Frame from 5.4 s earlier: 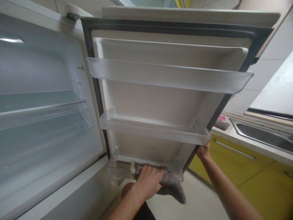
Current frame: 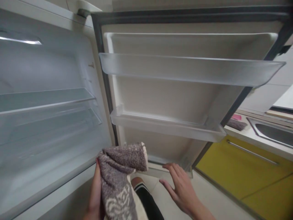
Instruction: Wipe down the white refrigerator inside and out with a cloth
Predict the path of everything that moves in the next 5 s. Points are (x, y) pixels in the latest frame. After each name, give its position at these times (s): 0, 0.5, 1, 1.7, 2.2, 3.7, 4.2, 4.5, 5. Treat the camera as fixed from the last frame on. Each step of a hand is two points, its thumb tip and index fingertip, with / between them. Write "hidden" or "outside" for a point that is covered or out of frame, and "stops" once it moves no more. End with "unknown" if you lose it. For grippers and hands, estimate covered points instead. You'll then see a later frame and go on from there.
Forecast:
brown patterned cloth: (121, 178) (109, 192) (130, 183) (150, 170) (129, 165) (166, 184) (179, 184) (182, 172) (219, 186)
white refrigerator door with clear shelves: (169, 101) (169, 101) (169, 101) (169, 101) (172, 103) hidden (171, 105) (175, 105) (175, 105)
left hand: (103, 156)/(117, 148) (92, 184)/(117, 166) (112, 181)/(122, 153) (178, 180)/(169, 171) (126, 169)/(130, 167) (187, 190)/(186, 188) (191, 167)/(186, 172) (169, 147)/(172, 149) (221, 205)/(206, 183)
right hand: (161, 180)/(162, 171) (116, 201)/(119, 191) (150, 178)/(152, 180) (215, 143)/(207, 136) (218, 151)/(207, 142) unknown

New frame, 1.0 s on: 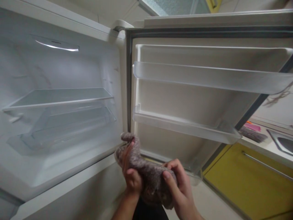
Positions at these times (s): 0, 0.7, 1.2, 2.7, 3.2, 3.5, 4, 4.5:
brown patterned cloth: (146, 175) (159, 170) (140, 162) (176, 185) (190, 185) (194, 173) (234, 191) (265, 179)
white refrigerator door with clear shelves: (190, 104) (190, 104) (190, 105) hidden (189, 107) (197, 107) stops
left hand: (131, 170)/(136, 148) (187, 182)/(179, 173) (137, 165)/(141, 164) (197, 194)/(196, 191) (203, 170)/(197, 175) (183, 147)/(184, 150) (236, 208)/(220, 186) (233, 186)/(240, 184)
right hand: (165, 172)/(165, 175) (230, 149)/(220, 143) (232, 158)/(220, 149) unknown

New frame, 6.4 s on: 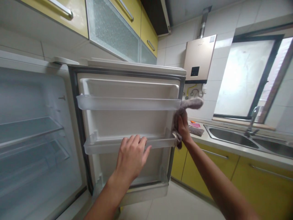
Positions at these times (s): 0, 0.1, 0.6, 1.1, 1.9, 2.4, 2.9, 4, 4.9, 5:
brown patterned cloth: (184, 117) (182, 127) (181, 81) (105, 80) (87, 80) (98, 17) (147, 100) (121, 119) (109, 119) (129, 120)
white refrigerator door with clear shelves: (131, 126) (131, 127) (132, 127) (134, 129) (131, 128) (132, 129) (131, 127) (135, 132) (134, 132) (133, 129)
left hand: (148, 146)/(146, 145) (149, 145)/(146, 145) (148, 147)/(146, 146) (142, 154)/(140, 143) (129, 150)/(129, 138) (127, 152)/(126, 140) (126, 152)/(127, 139) (117, 152)/(114, 144) (117, 154)/(112, 145) (118, 153)/(112, 145)
right hand: (180, 116)/(180, 108) (179, 120)/(178, 114) (170, 66)/(167, 65) (82, 63)/(83, 64) (53, 61)/(58, 59) outside/(96, 15) (93, 88)/(100, 93) (92, 114)/(103, 105) (74, 108)/(94, 102) (103, 108)/(119, 103)

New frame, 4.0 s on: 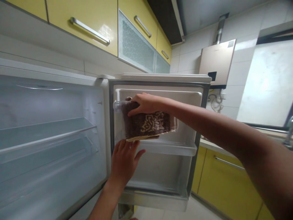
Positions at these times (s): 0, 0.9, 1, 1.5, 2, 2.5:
brown patterned cloth: (146, 121) (137, 121) (153, 122) (181, 113) (198, 106) (171, 107)
white refrigerator door with clear shelves: (157, 133) (155, 133) (154, 131) stops
left hand: (142, 149)/(139, 142) (141, 151)/(138, 143) (143, 150)/(137, 143) (143, 151)/(139, 141) (136, 140)/(134, 128) (125, 112)/(127, 105)
right hand: (128, 116)/(132, 109) (117, 111)/(126, 107) (135, 112)/(144, 108) (182, 100)/(190, 106) (196, 100)/(194, 100) (181, 110)/(179, 108)

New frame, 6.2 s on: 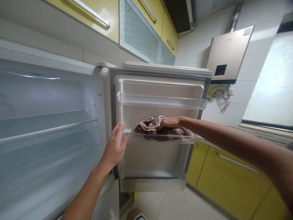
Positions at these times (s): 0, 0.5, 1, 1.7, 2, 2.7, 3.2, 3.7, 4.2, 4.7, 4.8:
brown patterned cloth: hidden hidden (141, 134) (198, 138) (179, 142) (178, 157) (147, 154) (173, 144) (144, 139) (173, 133) (171, 135)
white refrigerator door with clear shelves: (159, 123) (162, 125) (162, 127) (157, 122) (155, 122) (158, 123) (158, 123) (155, 121) (156, 121) (153, 119) (154, 119)
left hand: (128, 132)/(127, 123) (123, 134)/(123, 125) (124, 134)/(124, 126) (129, 134)/(128, 135) (131, 134)/(129, 136) (128, 134)/(128, 134) (124, 133)/(126, 127) (122, 134)/(128, 129) (121, 134)/(127, 129) (126, 134)/(131, 131) (128, 135)/(132, 129)

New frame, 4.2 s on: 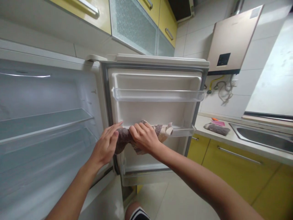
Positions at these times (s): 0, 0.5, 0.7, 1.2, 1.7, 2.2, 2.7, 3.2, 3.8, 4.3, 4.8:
brown patterned cloth: (142, 136) (173, 128) (170, 131) (135, 142) (170, 134) (145, 138) (169, 133) (125, 141) (142, 162) (142, 167) (138, 170)
white refrigerator door with clear shelves: (153, 117) (151, 114) (152, 114) (153, 115) (152, 114) (152, 115) (153, 115) (155, 114) (157, 114) (160, 112) (159, 111)
left hand: (118, 132)/(123, 126) (123, 132)/(128, 128) (125, 133)/(129, 127) (119, 130)/(126, 124) (126, 134)/(128, 129) (122, 135)/(126, 127) (128, 134)/(127, 130) (121, 160)/(123, 156) (127, 183)/(131, 171) (127, 177)/(130, 174) (126, 178)/(129, 175)
right hand: (133, 133)/(133, 133) (174, 130)/(176, 127) (169, 131)/(169, 127) (126, 136)/(132, 130) (162, 122)/(169, 127) (142, 128)/(149, 127) (166, 118)/(173, 127) (117, 134)/(122, 128) (141, 166)/(138, 164) (140, 169)/(138, 173) (133, 174)/(131, 178)

